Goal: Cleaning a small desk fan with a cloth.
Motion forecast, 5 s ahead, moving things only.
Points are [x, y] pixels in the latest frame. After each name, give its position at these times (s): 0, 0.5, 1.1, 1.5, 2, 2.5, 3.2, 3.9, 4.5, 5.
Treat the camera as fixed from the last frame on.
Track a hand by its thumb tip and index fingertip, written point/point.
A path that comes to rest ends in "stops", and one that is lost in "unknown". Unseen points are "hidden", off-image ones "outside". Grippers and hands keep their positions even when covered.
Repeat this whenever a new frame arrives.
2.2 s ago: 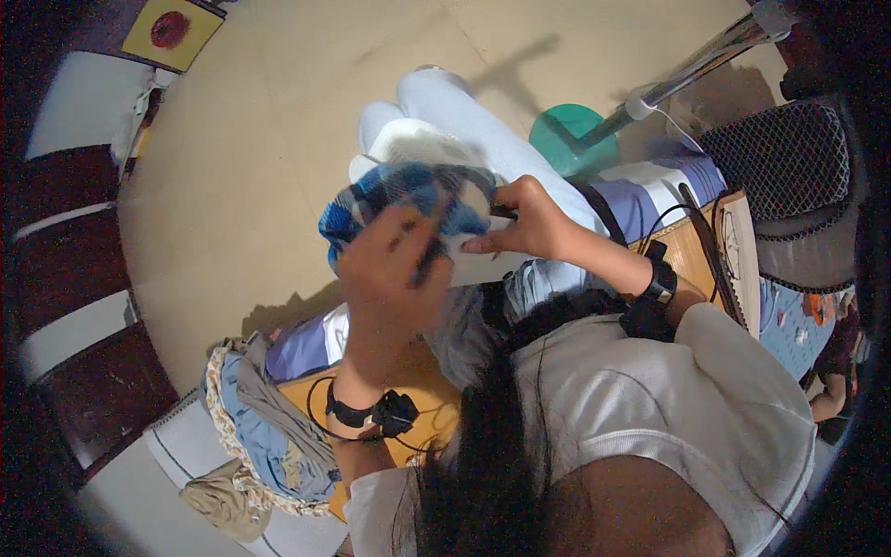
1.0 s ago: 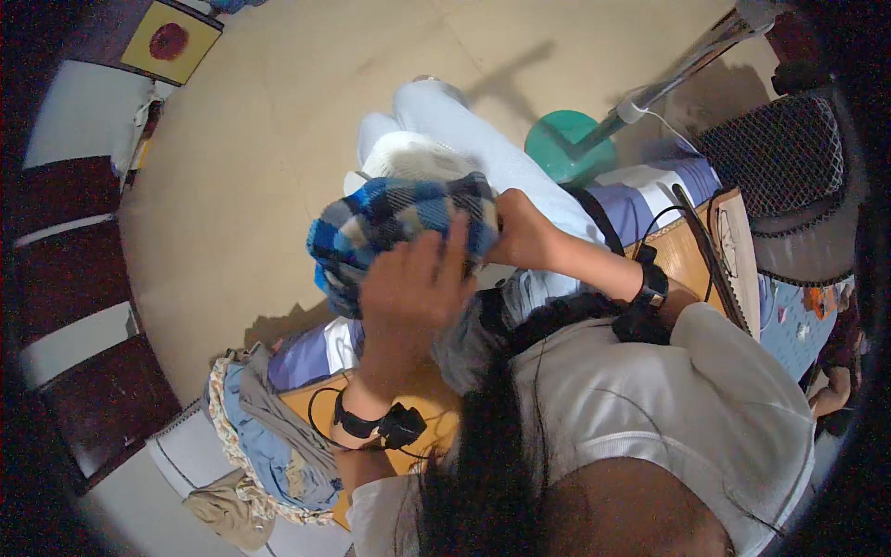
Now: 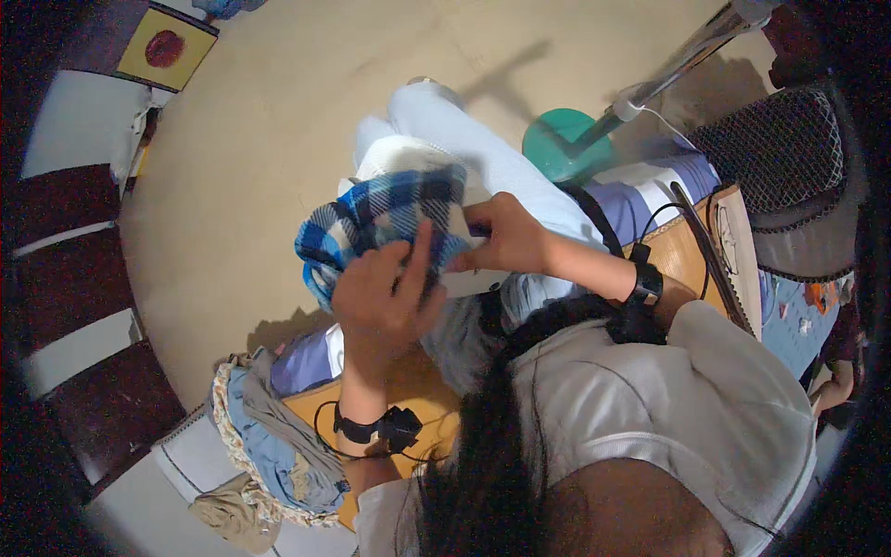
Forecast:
blue plaid cloth: [379, 223] [372, 199] [387, 186] [364, 192] [357, 195] [380, 185] [430, 205] [435, 198] [451, 203] [403, 163]
small white desk fan: [425, 174] [437, 220] [451, 219] [437, 225] [434, 222] [451, 209] [448, 187] [452, 157] [454, 159] [452, 190]
left hand: [427, 276]/[429, 225] [377, 248]/[376, 211] [398, 237]/[397, 201] [373, 233]/[367, 207] [363, 228]/[356, 206] [387, 232]/[381, 206] [444, 276]/[451, 224] [474, 266]/[484, 217] [479, 273]/[495, 227] [398, 217]/[397, 173]
right hand: [448, 269]/[464, 245] [456, 274]/[449, 228] [480, 255]/[469, 212] [474, 258]/[464, 214] [481, 254]/[471, 220] [500, 225]/[490, 208] [508, 203]/[500, 199] [508, 170]/[490, 170] [500, 139]/[485, 161] [456, 174]/[448, 165]

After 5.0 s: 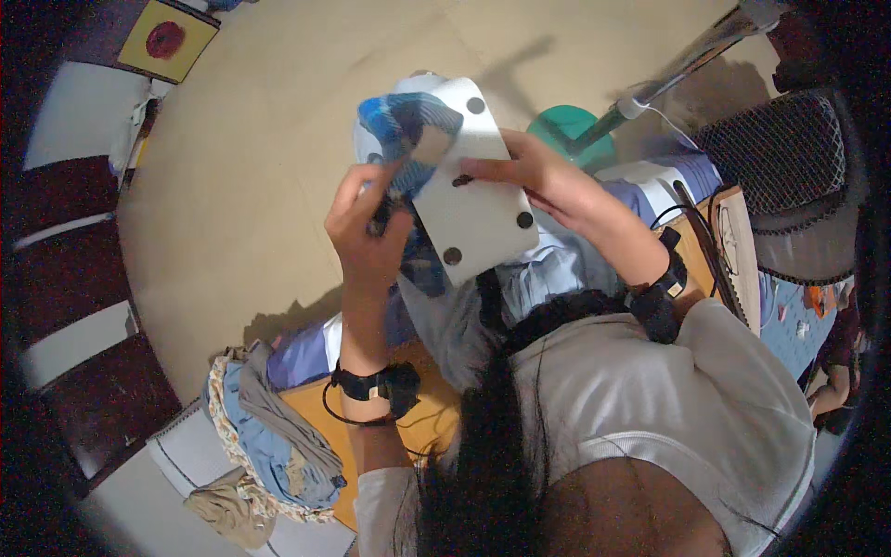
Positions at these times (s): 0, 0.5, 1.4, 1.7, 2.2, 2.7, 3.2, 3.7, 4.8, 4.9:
blue plaid cloth: [406, 153] [446, 210] [423, 224] [406, 207] [404, 209] [420, 222] [353, 231] [393, 244] [386, 234] [371, 228]
small white desk fan: [457, 181] [446, 158] [449, 147] [444, 148] [443, 147] [433, 143] [414, 215] [410, 201] [409, 209] [411, 208]
left hand: [400, 208]/[400, 163] [453, 286]/[457, 233] [449, 279]/[434, 241] [431, 261]/[415, 223] [410, 266]/[393, 236] [431, 281]/[423, 244] [356, 258]/[343, 238] [408, 290]/[397, 263] [401, 275]/[394, 242] [390, 265]/[384, 230]
right hand: [462, 165]/[453, 157] [476, 163]/[454, 138] [457, 122]/[447, 115] [448, 124]/[443, 122] [449, 120]/[442, 120] [441, 122]/[437, 122] [423, 233]/[405, 188] [410, 211]/[401, 184] [426, 281]/[396, 208] [425, 276]/[398, 214]

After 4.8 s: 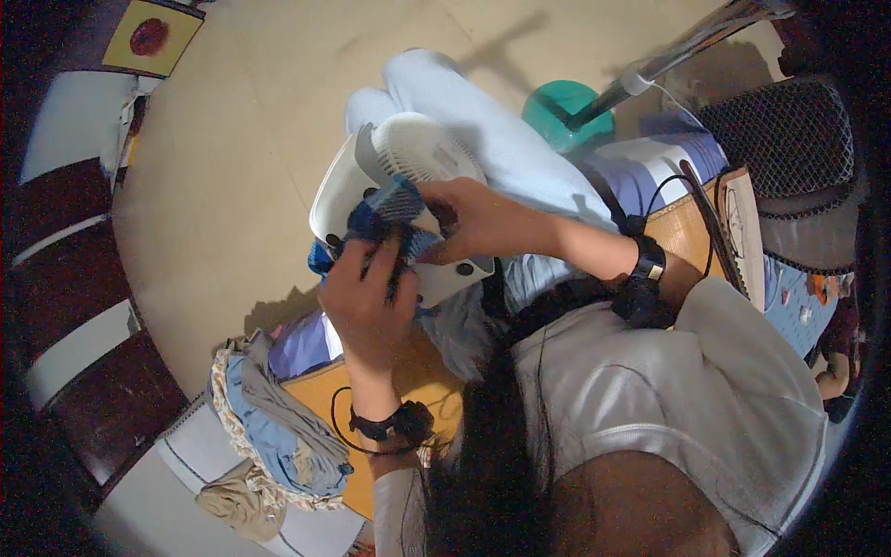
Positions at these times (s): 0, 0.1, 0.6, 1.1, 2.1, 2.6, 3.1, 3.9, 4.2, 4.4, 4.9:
blue plaid cloth: [380, 223] [364, 217] [353, 184] [362, 170] [353, 227] [371, 189] [411, 165] [397, 183] [434, 197] [393, 170] [414, 225]
small white desk fan: [404, 195] [406, 194] [406, 194] [416, 198] [398, 201] [351, 141] [421, 87] [455, 113] [460, 109] [463, 109] [466, 118]
left hand: [398, 265]/[390, 231] [386, 256]/[378, 219] [384, 218]/[374, 176] [347, 200]/[345, 175] [374, 266]/[368, 256] [442, 206]/[395, 165] [458, 191]/[432, 147] [446, 205]/[424, 173] [495, 210]/[492, 168] [427, 196]/[410, 165] [401, 204]/[398, 201]
right hand: [424, 270]/[390, 194] [424, 265]/[392, 200] [414, 244]/[400, 200] [409, 243]/[386, 167] [404, 229]/[380, 163] [378, 127]/[358, 127] [463, 43]/[444, 41] [528, 97]/[510, 93] [539, 102]/[522, 94] [533, 102]/[518, 92] [545, 93]/[524, 97]

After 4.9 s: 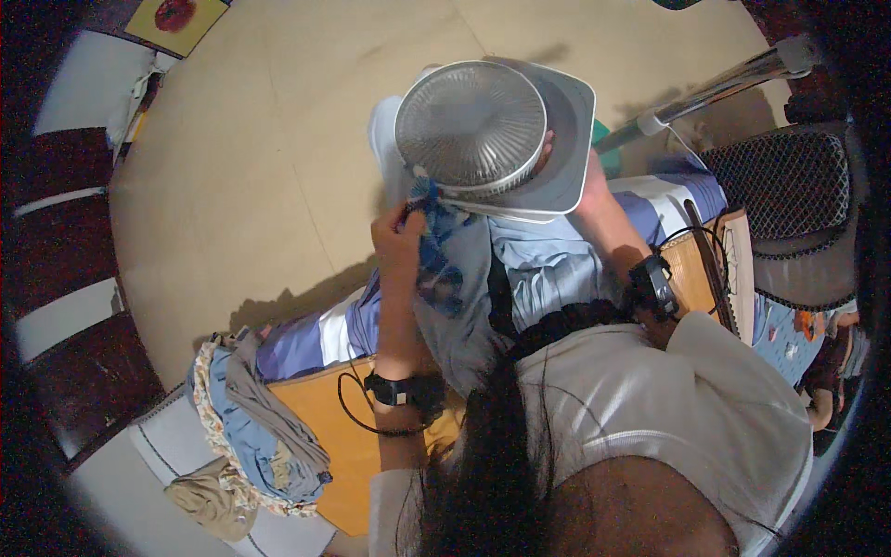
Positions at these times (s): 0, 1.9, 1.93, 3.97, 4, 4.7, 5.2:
blue plaid cloth: [433, 237] [463, 162] [463, 163] [432, 207] [428, 207] [466, 204] [439, 214]
small white desk fan: [493, 139] [498, 148] [498, 148] [492, 159] stops
left hand: [423, 214]/[420, 211] [448, 157]/[428, 161] [441, 153]/[420, 158] [486, 182]/[481, 172] [482, 180]/[475, 170] [454, 171]/[448, 163] [491, 182]/[484, 170]
right hand: [571, 125]/[551, 126] [585, 111]/[555, 108] [583, 111]/[555, 108] [586, 123]/[549, 137] [585, 123]/[549, 135] [584, 119]/[553, 119] [583, 127]/[550, 129]

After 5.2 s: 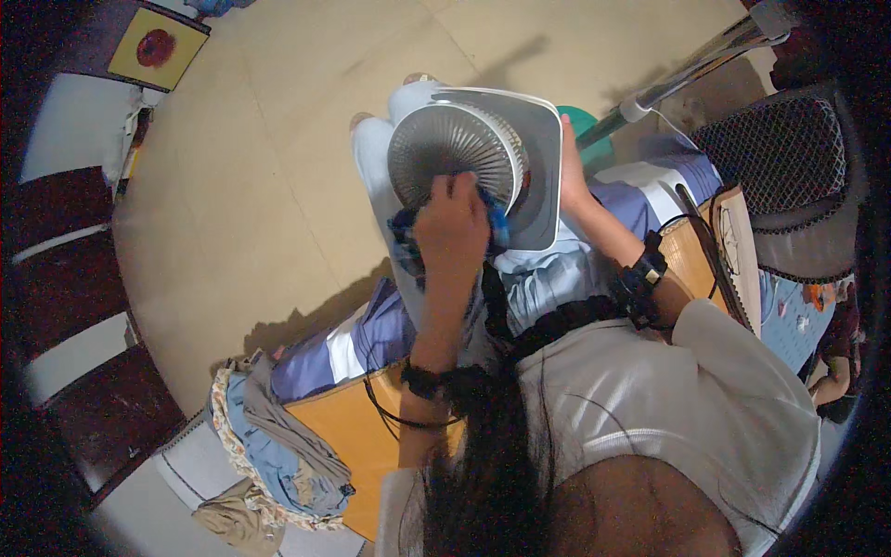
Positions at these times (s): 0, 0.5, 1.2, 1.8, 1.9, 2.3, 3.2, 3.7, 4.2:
blue plaid cloth: [425, 230] [428, 240] [438, 221] [421, 232] [416, 221] [405, 221] [417, 204] [446, 228] [436, 222]
small white desk fan: [476, 167] [480, 166] [480, 165] [480, 168] [481, 169] [485, 186] [487, 187] [486, 184] [496, 194]
left hand: [472, 192]/[464, 181] [482, 206]/[474, 195] [406, 172]/[397, 168] [482, 185]/[473, 177] [475, 171]/[464, 163] [457, 163]/[446, 158] [459, 138]/[452, 131] [520, 192]/[517, 178] [503, 181]/[495, 169]
right hand: [563, 123]/[530, 129] [564, 121]/[532, 121] [558, 119]/[535, 113] [563, 128]/[526, 129] [567, 133]/[532, 131] [574, 171]/[533, 159] [576, 170]/[534, 159] [577, 171]/[534, 164] [564, 187]/[532, 180]

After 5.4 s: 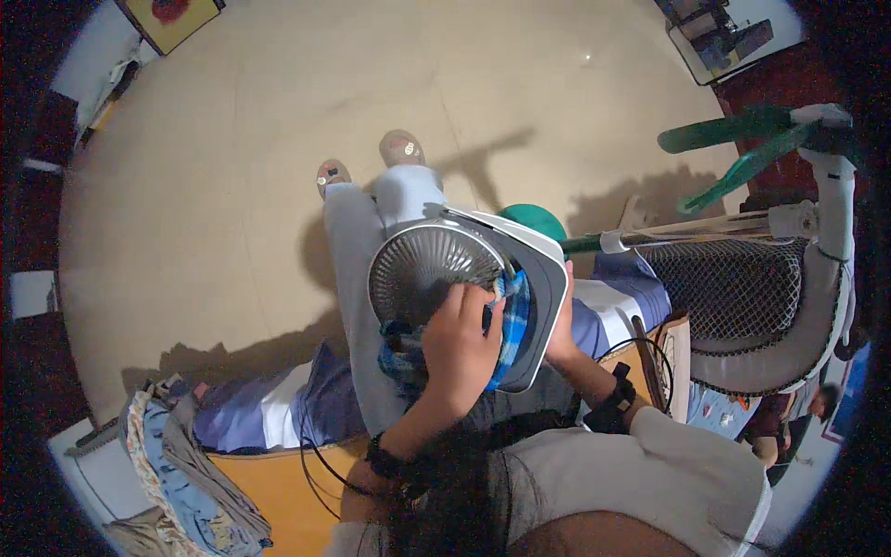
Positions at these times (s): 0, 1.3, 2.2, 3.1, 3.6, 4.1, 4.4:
blue plaid cloth: [425, 341] [398, 319] [386, 333] [377, 311] [392, 331] [381, 350] [412, 328]
small white desk fan: [466, 292] [468, 291] [453, 297] stops
left hand: [499, 304]/[487, 302] [453, 269]/[449, 261] [439, 282]/[434, 271] [433, 248]/[425, 236] [461, 289]/[456, 273] [436, 312]/[432, 299] [487, 285]/[486, 268]
right hand: [569, 266]/[525, 254] [556, 266]/[519, 258] [539, 270]/[504, 262] [525, 263]/[501, 258] [524, 261]/[506, 251] [520, 264]/[503, 253] [516, 261]/[502, 247]

